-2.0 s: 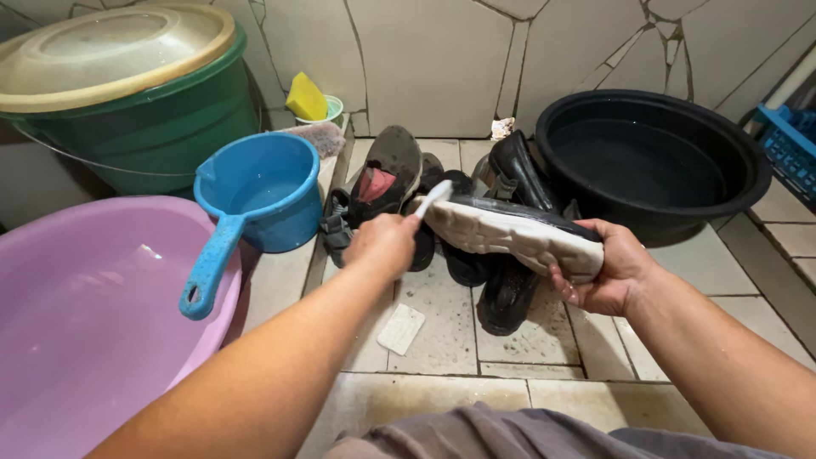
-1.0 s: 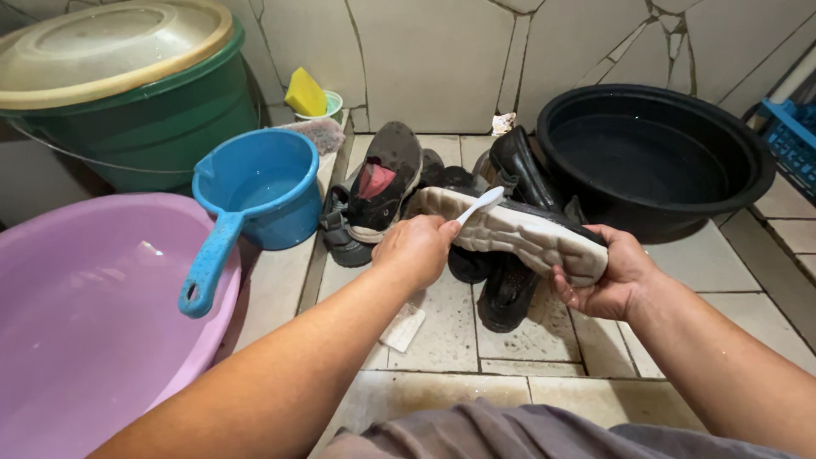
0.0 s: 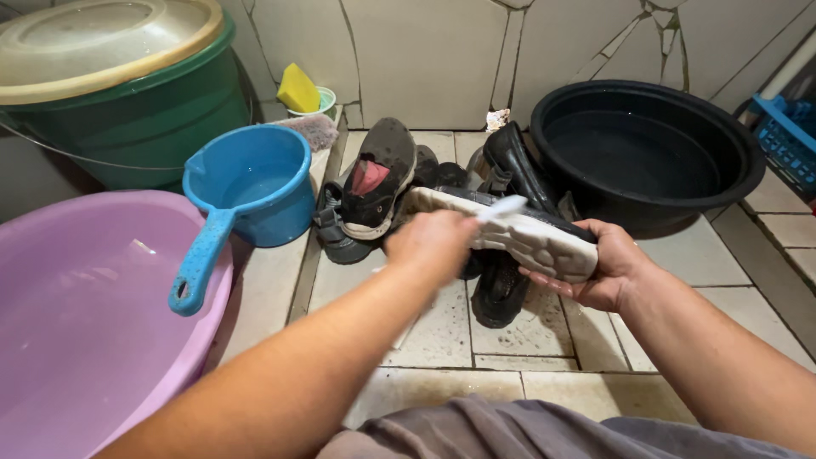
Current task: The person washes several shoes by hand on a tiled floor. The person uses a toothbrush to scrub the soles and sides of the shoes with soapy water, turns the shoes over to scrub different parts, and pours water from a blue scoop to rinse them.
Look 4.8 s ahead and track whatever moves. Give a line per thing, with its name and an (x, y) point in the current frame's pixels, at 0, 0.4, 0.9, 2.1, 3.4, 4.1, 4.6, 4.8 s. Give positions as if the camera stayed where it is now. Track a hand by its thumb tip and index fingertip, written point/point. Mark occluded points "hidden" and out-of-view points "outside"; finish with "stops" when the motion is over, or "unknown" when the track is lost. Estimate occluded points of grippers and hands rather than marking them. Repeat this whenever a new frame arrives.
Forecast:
black slip-on sneaker with white sole and pink insole: (505, 231) (506, 231) (505, 231) (503, 248) (475, 240) (467, 231) (480, 238) (467, 227)
white toothbrush: (491, 213) (463, 201) (480, 206) (438, 206) (431, 213) (397, 240) (404, 162) (408, 143)
left hand: (474, 222)/(463, 241) (453, 209)/(437, 228) (466, 214)/(447, 234) (427, 214)/(417, 227) (421, 227)/(415, 241) (388, 247)/(376, 261) (402, 185)/(407, 204) (423, 163)/(414, 177)
right hand: (569, 228)/(535, 241) (569, 227)/(537, 238) (568, 228)/(536, 241) (562, 232)/(568, 242) (475, 260)/(480, 219) (473, 259)/(484, 217) (466, 224)/(462, 212) (463, 220)/(453, 200)

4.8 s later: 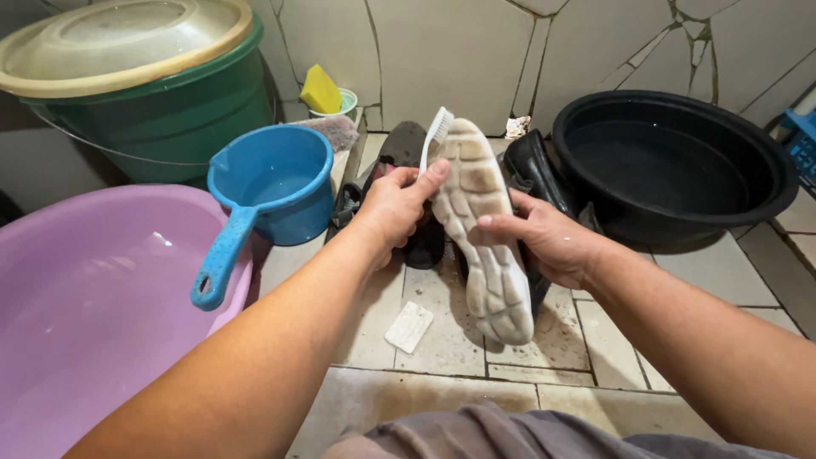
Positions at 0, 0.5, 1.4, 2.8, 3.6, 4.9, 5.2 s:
black slip-on sneaker with white sole and pink insole: (485, 229) (463, 206) (473, 257) (498, 247) (497, 247) (497, 239) (500, 238)
white toothbrush: (428, 144) (438, 120) (435, 224) (468, 254) (470, 262) (514, 235) (502, 204)
left hand: (443, 164)/(432, 178) (460, 167)/(449, 162) (431, 225)/(402, 238) (457, 269)/(449, 285) (459, 277)/(450, 296) (504, 248)/(491, 261) (497, 221)/(478, 234)
right hand: (481, 222)/(471, 202) (480, 219)/(467, 188) (513, 216)/(521, 191) (550, 205)/(560, 203) (553, 202)/(560, 196) (558, 190)/(553, 194) (542, 179)/(533, 191)

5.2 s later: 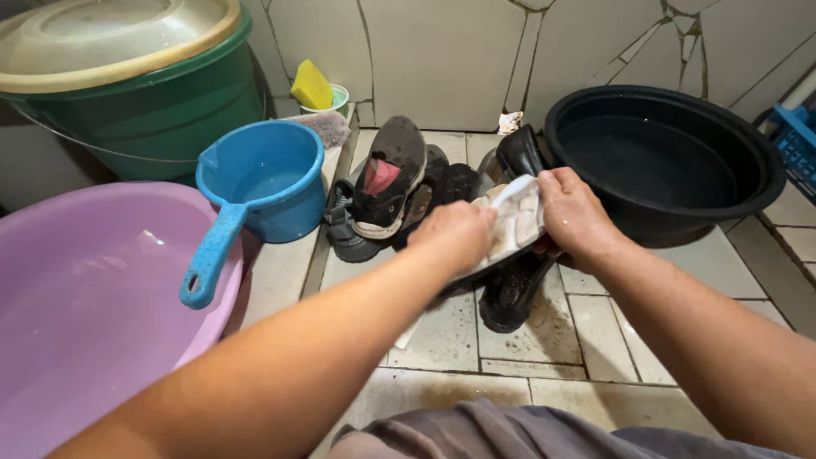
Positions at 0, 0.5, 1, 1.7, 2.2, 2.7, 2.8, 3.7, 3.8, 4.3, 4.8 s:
black slip-on sneaker with white sole and pink insole: (500, 232) (502, 235) (492, 241) (491, 244) (490, 256) (486, 235) (486, 221) (473, 257) (470, 258) (465, 259) (479, 264)
white toothbrush: (502, 198) (509, 185) (473, 223) (473, 223) (468, 225) (474, 174) (454, 169) (385, 242) (406, 242) (418, 243) (490, 229)
left hand: (497, 215)/(478, 228) (502, 200)/(486, 214) (469, 232)/(457, 251) (472, 230)/(456, 247) (461, 238)/(446, 255) (464, 185)/(454, 223) (440, 186)/(432, 223) (376, 255)/(362, 267) (398, 265)/(388, 268) (408, 255)/(397, 267) (474, 253)/(468, 255)
right hand: (543, 173)/(534, 184) (542, 166)/(531, 190) (552, 184)/(540, 200) (554, 188)/(544, 199) (532, 217)/(541, 217) (523, 188)/(510, 171) (530, 169)/(517, 154) (523, 243)/(524, 225) (508, 252)/(524, 222) (503, 257)/(513, 241) (499, 262)/(516, 242)

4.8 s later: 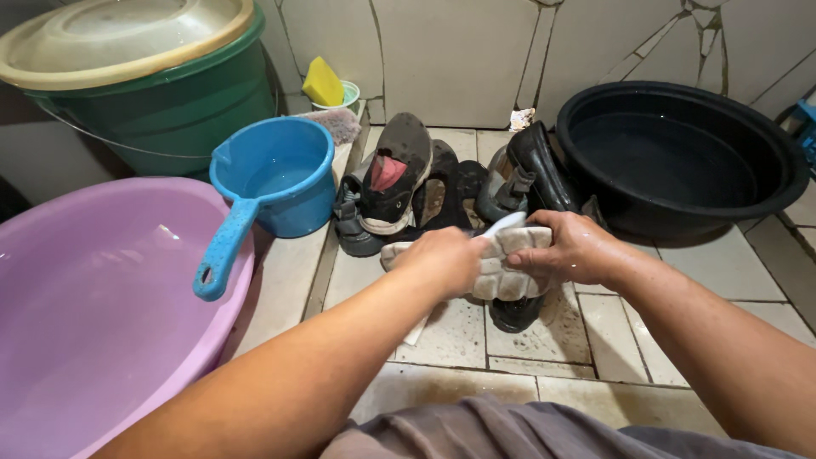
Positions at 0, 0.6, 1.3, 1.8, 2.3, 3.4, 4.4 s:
white toothbrush: (496, 228) (452, 237) (443, 242) (459, 238) (502, 229) (429, 242) (492, 230)
left hand: (479, 253)/(473, 254) (426, 272)/(431, 268) (433, 246)/(411, 257) (447, 248)/(419, 260) (487, 239)/(458, 253) (422, 248)/(399, 251) (476, 242)/(452, 250)

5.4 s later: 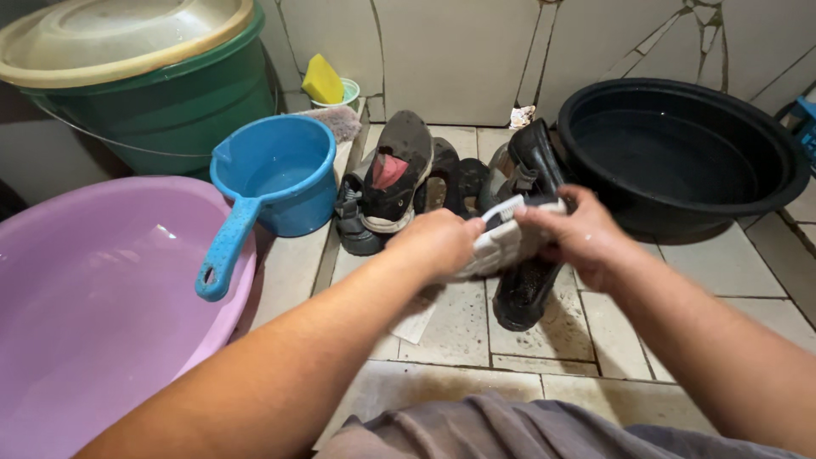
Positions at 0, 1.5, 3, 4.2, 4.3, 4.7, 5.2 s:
black slip-on sneaker with white sole and pink insole: (492, 242) (517, 203) (486, 224) (499, 233) stops
white toothbrush: (493, 213) (510, 194) (433, 230) (472, 194) (451, 225) (458, 211) (426, 253)
left hand: (480, 227)/(460, 241) (494, 216)/(489, 243) (436, 234)/(429, 236) (461, 204)/(456, 242) (442, 232)/(437, 270) (452, 219)/(446, 256) (427, 267)/(418, 282)
right hand: (521, 215)/(558, 194) (532, 205)/(537, 137) (536, 215)/(524, 146) (548, 222)/(536, 153) (553, 224)/(542, 157) (547, 225)/(533, 159) (550, 226)/(542, 158)

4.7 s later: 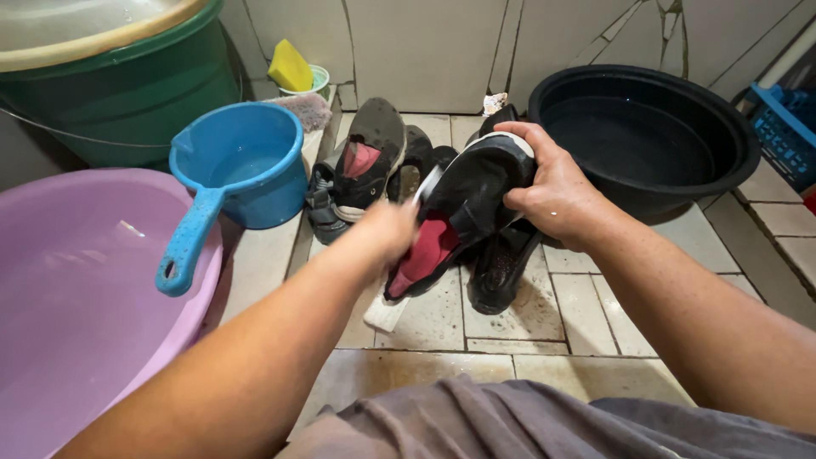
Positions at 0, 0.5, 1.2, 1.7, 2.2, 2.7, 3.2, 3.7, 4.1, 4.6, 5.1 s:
black slip-on sneaker with white sole and pink insole: (462, 214) (464, 212) (488, 232) (471, 222) (458, 208) (457, 204) (446, 210) (469, 168) (453, 196) stops
white toothbrush: (422, 193) (394, 238) (415, 231) (414, 243) (402, 248) (388, 253) (374, 259) (428, 226) (422, 266) (404, 274) (405, 275)
left hand: (417, 201)/(413, 239) (395, 252)/(388, 268) (407, 244)/(393, 259) (399, 260)/(393, 261) (426, 234)/(410, 255) (426, 233)/(411, 248) (365, 272)/(349, 277) (417, 237)/(405, 274) (414, 271)/(391, 295) (391, 280)/(373, 282) (393, 282)/(370, 289)
right hand: (507, 201)/(491, 135) (510, 202)/(500, 134) (543, 185)/(528, 196) (525, 207)/(511, 161) (470, 201)/(484, 136) (484, 199)/(487, 139) (478, 205)/(475, 139) (501, 168)/(485, 92) (480, 188)/(459, 120) (476, 184)/(451, 121) (477, 187)/(456, 129)

